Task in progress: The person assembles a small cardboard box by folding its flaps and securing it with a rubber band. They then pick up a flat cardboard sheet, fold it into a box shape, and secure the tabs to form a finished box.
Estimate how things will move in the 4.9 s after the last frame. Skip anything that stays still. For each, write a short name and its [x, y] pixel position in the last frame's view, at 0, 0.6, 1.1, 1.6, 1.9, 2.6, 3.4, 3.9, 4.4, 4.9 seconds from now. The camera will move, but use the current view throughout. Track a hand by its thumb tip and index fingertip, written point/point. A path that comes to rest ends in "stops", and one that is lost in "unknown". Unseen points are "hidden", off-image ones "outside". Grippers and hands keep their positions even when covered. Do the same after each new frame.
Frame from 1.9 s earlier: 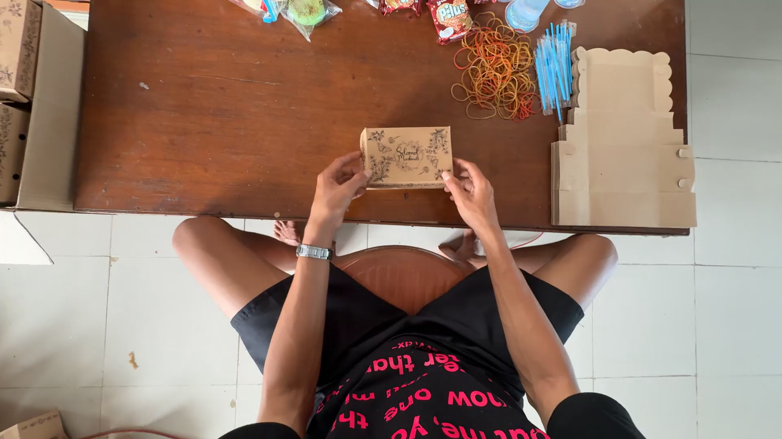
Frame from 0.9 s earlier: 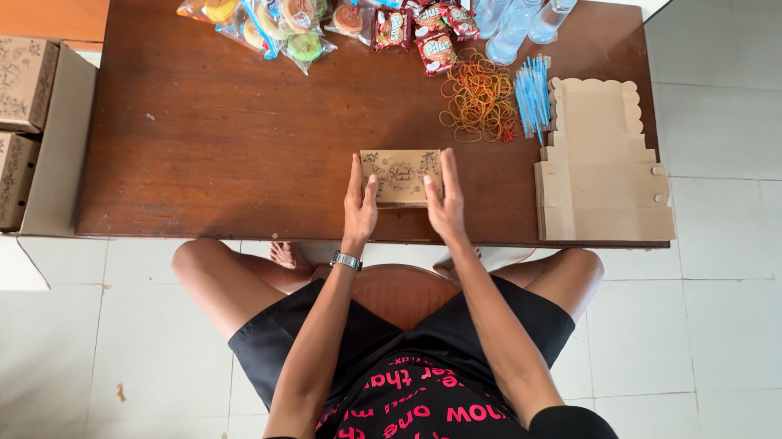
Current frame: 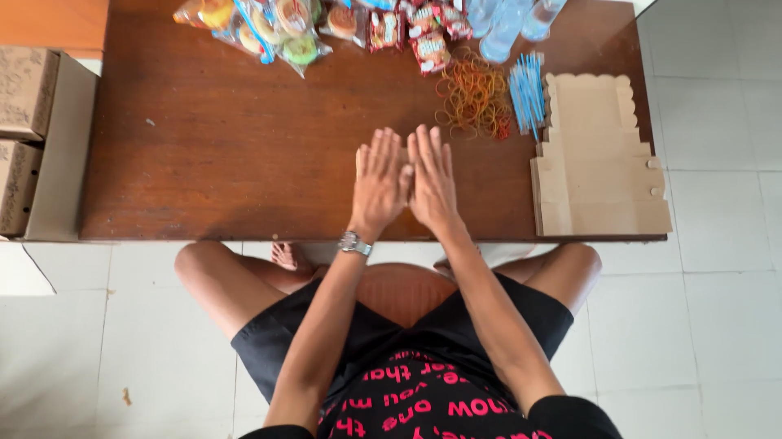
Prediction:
left hand: [410, 167]/[398, 136] [414, 177]/[400, 146] [413, 211]/[403, 157] [401, 204]/[402, 162] [393, 201]/[400, 165] [374, 200]/[374, 159] [349, 166]/[349, 144] [343, 161]/[336, 147] [338, 163]/[342, 154] [339, 166]/[345, 157]
right hand: [411, 170]/[411, 135] [398, 178]/[407, 146] [395, 205]/[404, 153] [402, 204]/[405, 157] [409, 202]/[407, 161] [437, 194]/[433, 158] [449, 170]/[434, 146] [463, 150]/[441, 153] [474, 120]/[483, 119] [496, 108]/[496, 109]

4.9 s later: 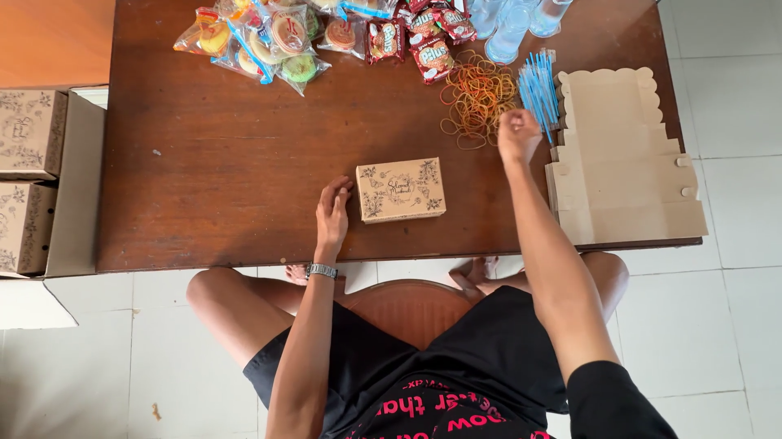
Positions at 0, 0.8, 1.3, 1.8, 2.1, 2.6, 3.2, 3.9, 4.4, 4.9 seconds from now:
small printed cardboard box: [401, 190] [401, 190] [401, 190] [401, 190] [401, 190] [402, 196] [406, 195] [421, 198] stops
yellow rubber band: hidden [460, 206] [462, 210] [446, 193] [437, 194] [410, 201] [411, 196] [416, 199] [414, 204] [421, 203]
left hand: [342, 188]/[348, 177] [454, 209]/[460, 203] [454, 189]/[466, 194] [439, 160]/[443, 173] [435, 149]/[429, 154] [416, 151]/[410, 158] [417, 158]/[418, 163] [414, 159]/[411, 163] [410, 170]/[407, 174] [419, 167]/[411, 160]
right hand: [505, 114]/[505, 115] [473, 207]/[473, 206] [480, 217]/[477, 205] [458, 216]/[467, 201] [445, 216]/[459, 212] [433, 222]/[436, 220] [441, 212]/[442, 214] [450, 202]/[459, 211] [455, 198]/[460, 212] [455, 197]/[460, 211]

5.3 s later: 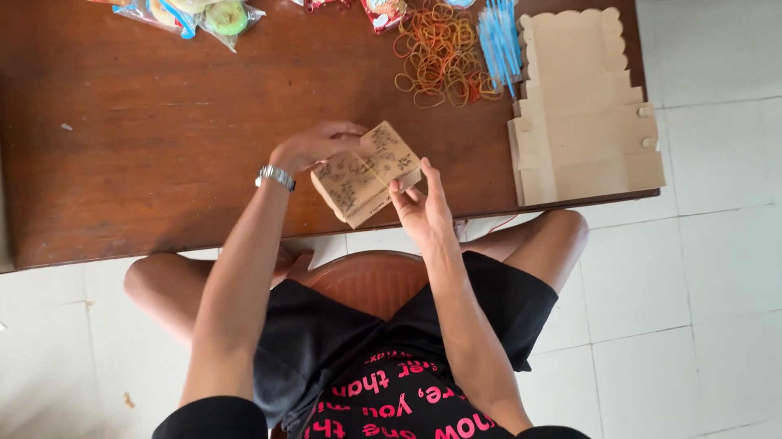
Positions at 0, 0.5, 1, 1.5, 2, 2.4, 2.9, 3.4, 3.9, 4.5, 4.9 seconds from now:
small printed cardboard box: [368, 173] [365, 177] [365, 165] [371, 165] [372, 163] [372, 167] [371, 168] [282, 132] [128, 80] [108, 66] [110, 66]
yellow rubber band: [371, 168] [368, 170] [368, 157] [373, 161] [372, 160] [370, 165] [369, 168] [278, 129] [113, 71] [87, 56] [90, 55]
left hand: [370, 144]/[367, 135] [336, 203]/[314, 211] [334, 175]/[315, 174] [337, 163]/[319, 160] [341, 162]/[327, 161] [340, 173]/[326, 168] [325, 184]/[320, 160] [214, 146]/[220, 122] [48, 81]/[56, 63] [18, 63]/[34, 48] [23, 61]/[39, 47]
right hand: [419, 155]/[416, 168] [417, 164]/[415, 176] [395, 194]/[399, 189] [372, 197]/[375, 197] [378, 208]/[378, 201] [434, 182]/[433, 174] [411, 176]/[415, 153] [314, 148]/[325, 119] [124, 79]/[151, 42] [100, 61]/[125, 30] [103, 57]/[130, 31]

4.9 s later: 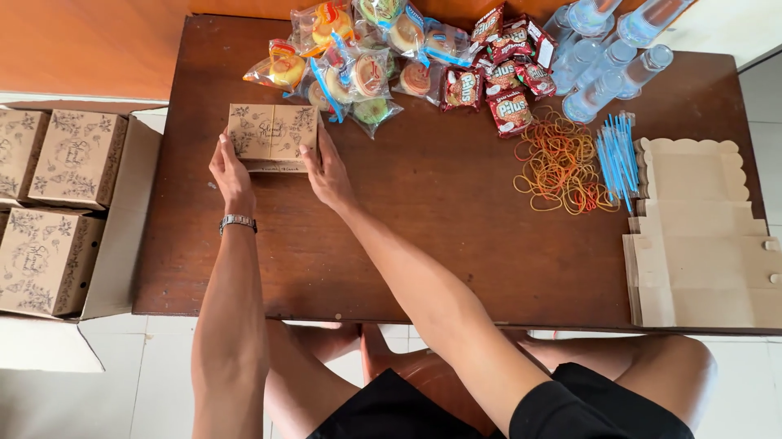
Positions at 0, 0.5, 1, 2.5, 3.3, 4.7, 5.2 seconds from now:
flat scalloped cardboard box sheet: [701, 235] [701, 235] [701, 235] [715, 239] outside [492, 229] [482, 232]
left hand: [224, 134]/[233, 121] [279, 211]/[262, 204] [610, 252]/[608, 228] [681, 235]/[677, 233] [705, 242]/[697, 238] [456, 281]/[449, 252] [462, 291]/[454, 259]
right hand: [298, 142]/[315, 118] [407, 210]/[404, 185] [612, 254]/[613, 241] [737, 244]/[721, 244] outside [433, 281]/[440, 248] [508, 289]/[519, 257]

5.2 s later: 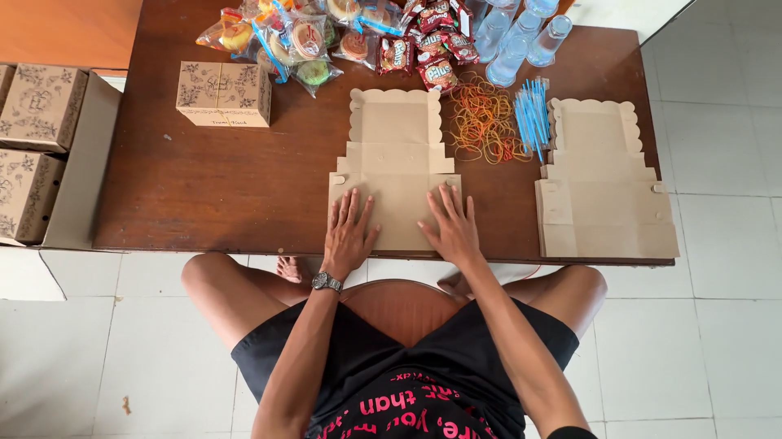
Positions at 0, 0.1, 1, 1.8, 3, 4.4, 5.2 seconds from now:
left hand: [379, 225]/[373, 198] [385, 231]/[373, 198] [382, 256]/[388, 219] [376, 244]/[373, 222] [342, 198]/[330, 194] [446, 238]/[433, 206] [378, 223]/[359, 198]
right hand: [419, 223]/[428, 195] [420, 226]/[429, 195] [422, 262]/[420, 220] [439, 234]/[430, 224] [451, 211]/[464, 190] [439, 216]/[442, 203] [422, 214]/[431, 198]

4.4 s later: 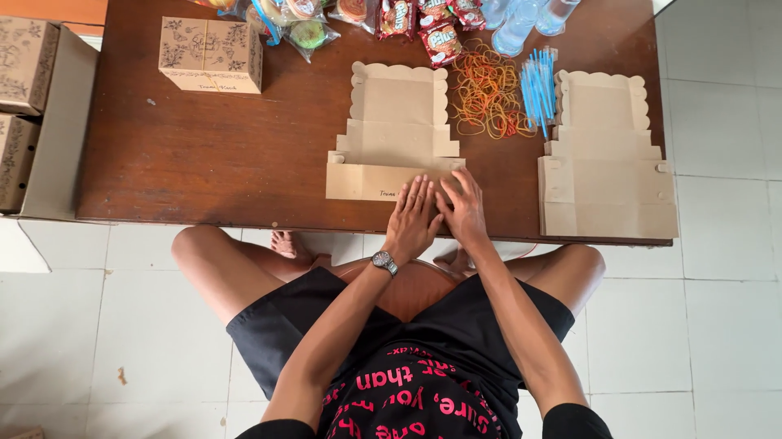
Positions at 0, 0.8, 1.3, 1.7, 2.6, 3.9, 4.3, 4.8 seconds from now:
left hand: [445, 215]/[433, 183] [375, 199]/[356, 172] [373, 206]/[357, 175] [375, 200]/[356, 172] [449, 213]/[436, 181] [365, 205]/[360, 170] [341, 181]/[345, 171] [335, 160]/[323, 171]
right hand: [438, 193]/[441, 180] [421, 191]/[430, 174] [351, 210]/[359, 178] [378, 212]/[386, 179] [424, 214]/[430, 180] [435, 197]/[428, 177] [443, 182]/[443, 175] [453, 171]/[456, 164]

